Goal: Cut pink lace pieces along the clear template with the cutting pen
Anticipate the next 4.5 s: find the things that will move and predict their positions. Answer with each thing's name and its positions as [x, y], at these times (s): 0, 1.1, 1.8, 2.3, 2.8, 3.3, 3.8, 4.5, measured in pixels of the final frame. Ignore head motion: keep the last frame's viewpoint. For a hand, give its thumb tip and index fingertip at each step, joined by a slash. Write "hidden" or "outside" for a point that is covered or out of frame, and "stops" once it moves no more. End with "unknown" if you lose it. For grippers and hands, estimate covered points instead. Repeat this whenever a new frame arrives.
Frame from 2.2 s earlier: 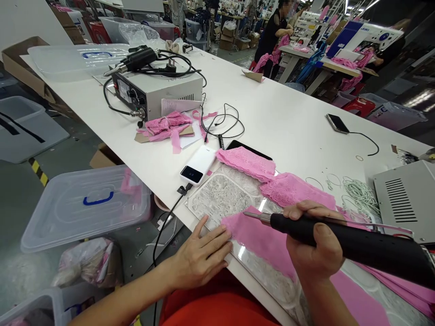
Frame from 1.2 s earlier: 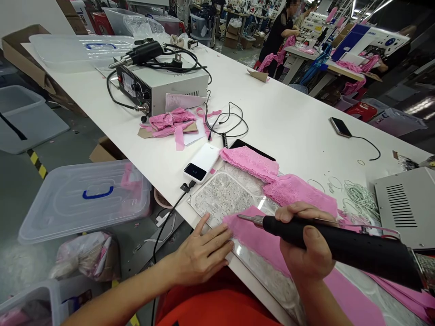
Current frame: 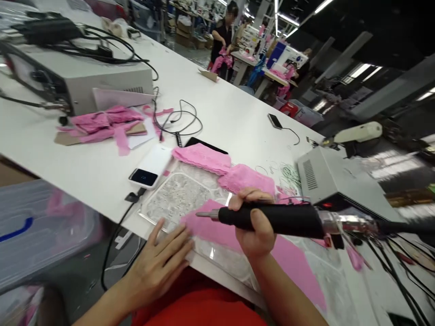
black cutting pen: [275, 219] [335, 232] [318, 225] [300, 216] [300, 215] [350, 243] [346, 242] [364, 254]
left hand: [185, 255]/[197, 245] [228, 238]/[234, 226] [216, 230]/[218, 218] [215, 231]/[216, 219] [214, 231]/[217, 219] [249, 275]/[253, 258] [249, 278]/[254, 259] [249, 279]/[253, 262]
right hand: [256, 211]/[252, 203] [308, 216]/[307, 210] [294, 212]/[294, 209] [278, 205]/[278, 200] [279, 203]/[280, 201] [323, 231]/[319, 223] [321, 228]/[317, 222] [333, 242]/[326, 232]

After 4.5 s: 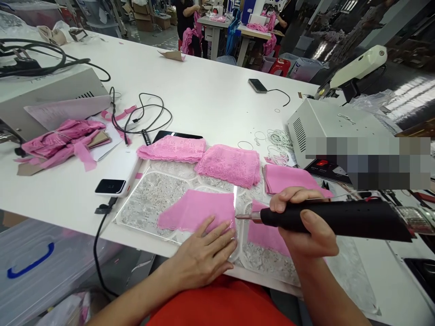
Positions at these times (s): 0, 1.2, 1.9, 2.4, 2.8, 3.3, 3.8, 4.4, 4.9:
black cutting pen: [334, 218] [373, 213] [402, 230] [397, 228] [394, 226] [396, 229] [374, 220] [362, 216] [357, 214]
left hand: [233, 263]/[237, 245] [258, 232]/[263, 222] [254, 200]/[255, 202] [252, 199]/[253, 201] [258, 198]/[255, 204] [258, 228]/[260, 223] [259, 236]/[263, 225] [265, 240]/[267, 224] [265, 240]/[267, 224]
right hand: [302, 211]/[294, 202] [337, 202]/[335, 194] [358, 217]/[354, 205] [351, 214]/[347, 206] [350, 214]/[345, 205] [352, 215]/[349, 205] [339, 204]/[338, 197] [329, 201]/[329, 193] [326, 200]/[326, 192]

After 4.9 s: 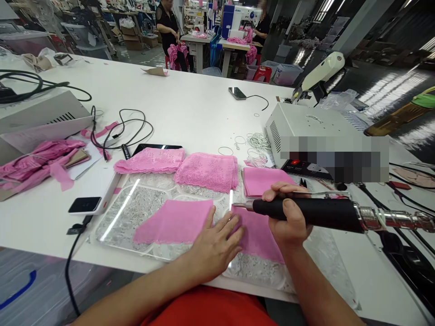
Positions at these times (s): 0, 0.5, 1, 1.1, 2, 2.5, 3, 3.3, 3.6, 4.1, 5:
black cutting pen: [309, 212] [334, 212] [419, 250] [420, 252] [408, 245] outside outside outside outside outside [432, 270]
left hand: [243, 246]/[246, 229] [240, 242]/[245, 229] [268, 247]/[271, 232] [273, 248]/[276, 232] [276, 250]/[278, 234] [275, 249]/[280, 235] [278, 269]/[292, 256] [278, 271]/[291, 256] [282, 274]/[292, 257] [286, 278]/[293, 258] [288, 283]/[292, 258]
right hand: [285, 201]/[284, 193] [307, 198]/[305, 191] [385, 232]/[378, 220] [386, 233]/[380, 221] [372, 228]/[368, 220] [419, 251]/[410, 240] outside outside outside/[434, 271] [417, 271]/[407, 256] [386, 249]/[379, 238]

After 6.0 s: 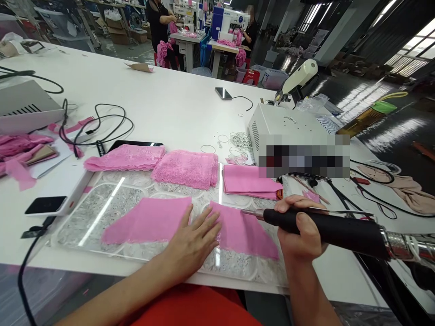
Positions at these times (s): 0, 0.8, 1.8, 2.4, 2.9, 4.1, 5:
black cutting pen: [326, 230] [302, 219] [280, 224] [284, 230] [281, 232] [299, 263] [299, 263]
pink layered lace panel: [151, 221] [151, 221] [151, 221] [151, 221] [151, 221] [151, 221] [148, 234]
pink layered lace panel: [241, 232] [241, 232] [241, 232] [241, 232] [241, 232] [202, 215] [153, 228]
left hand: [217, 238]/[222, 225] [210, 248]/[216, 234] [201, 264]/[209, 249] [201, 268]/[208, 252] [200, 269]/[208, 254] [184, 196]/[186, 197] [104, 250]/[114, 234]
right hand: [297, 215]/[297, 209] [274, 206]/[274, 199] [254, 214]/[252, 206] [255, 221]/[251, 212] [256, 224]/[252, 216] [247, 266]/[245, 256] [182, 249]/[178, 240]

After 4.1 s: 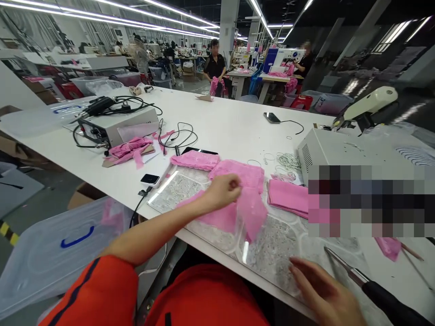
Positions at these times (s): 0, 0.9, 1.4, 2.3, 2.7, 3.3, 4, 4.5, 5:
pink layered lace panel: [214, 216] [208, 213] [209, 197] [194, 159] stops
pink layered lace panel: [251, 210] [209, 211] [209, 195] [194, 157] stops
sheer pink lace piece: hidden hidden hidden [232, 173] [228, 170] [212, 209] [216, 207] stops
sheer pink lace piece: hidden hidden hidden hidden hidden [234, 173] [229, 170] [230, 170] [288, 213]
left hand: [239, 189]/[241, 191] [178, 213]/[184, 205] [179, 173]/[180, 177] [212, 178]/[214, 176] [219, 161]/[221, 164] [197, 188]/[199, 190] [212, 171]/[212, 176] [230, 177]/[225, 176] [258, 205]/[258, 204]
right hand: [292, 272]/[289, 265] [230, 233]/[226, 226] [224, 184]/[231, 193] [242, 180]/[241, 177] [236, 181]/[236, 171] [232, 206]/[225, 203] [236, 181]/[235, 179] [234, 165]/[231, 164] unknown

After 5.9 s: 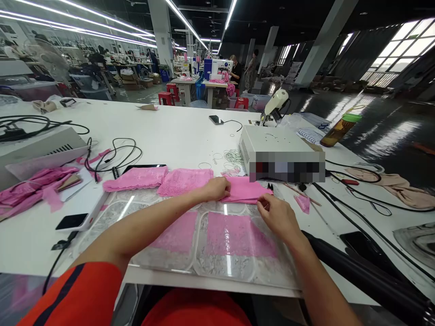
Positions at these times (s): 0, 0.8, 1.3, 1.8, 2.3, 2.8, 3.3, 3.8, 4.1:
plain pink mesh piece: [245, 189] [239, 188] [237, 232] [236, 236] [237, 236] [229, 241] stops
plain pink mesh piece: [245, 188] [239, 187] [236, 231] [235, 235] [235, 234] [224, 228] [195, 210] [151, 231] [162, 229]
left hand: [232, 194]/[229, 191] [227, 192]/[223, 196] [217, 236]/[214, 242] [206, 252]/[214, 251] [212, 253]/[210, 257] [212, 230]/[213, 233] [192, 215]/[197, 218] [151, 222]/[154, 216] [146, 225]/[157, 214]
right hand: [260, 202]/[258, 204] [252, 201]/[248, 200] [264, 250]/[252, 245] [267, 254]/[258, 251] [267, 255]/[258, 250] [240, 242]/[236, 236] [207, 204]/[200, 204] [169, 220]/[159, 221] [200, 222]/[194, 220]

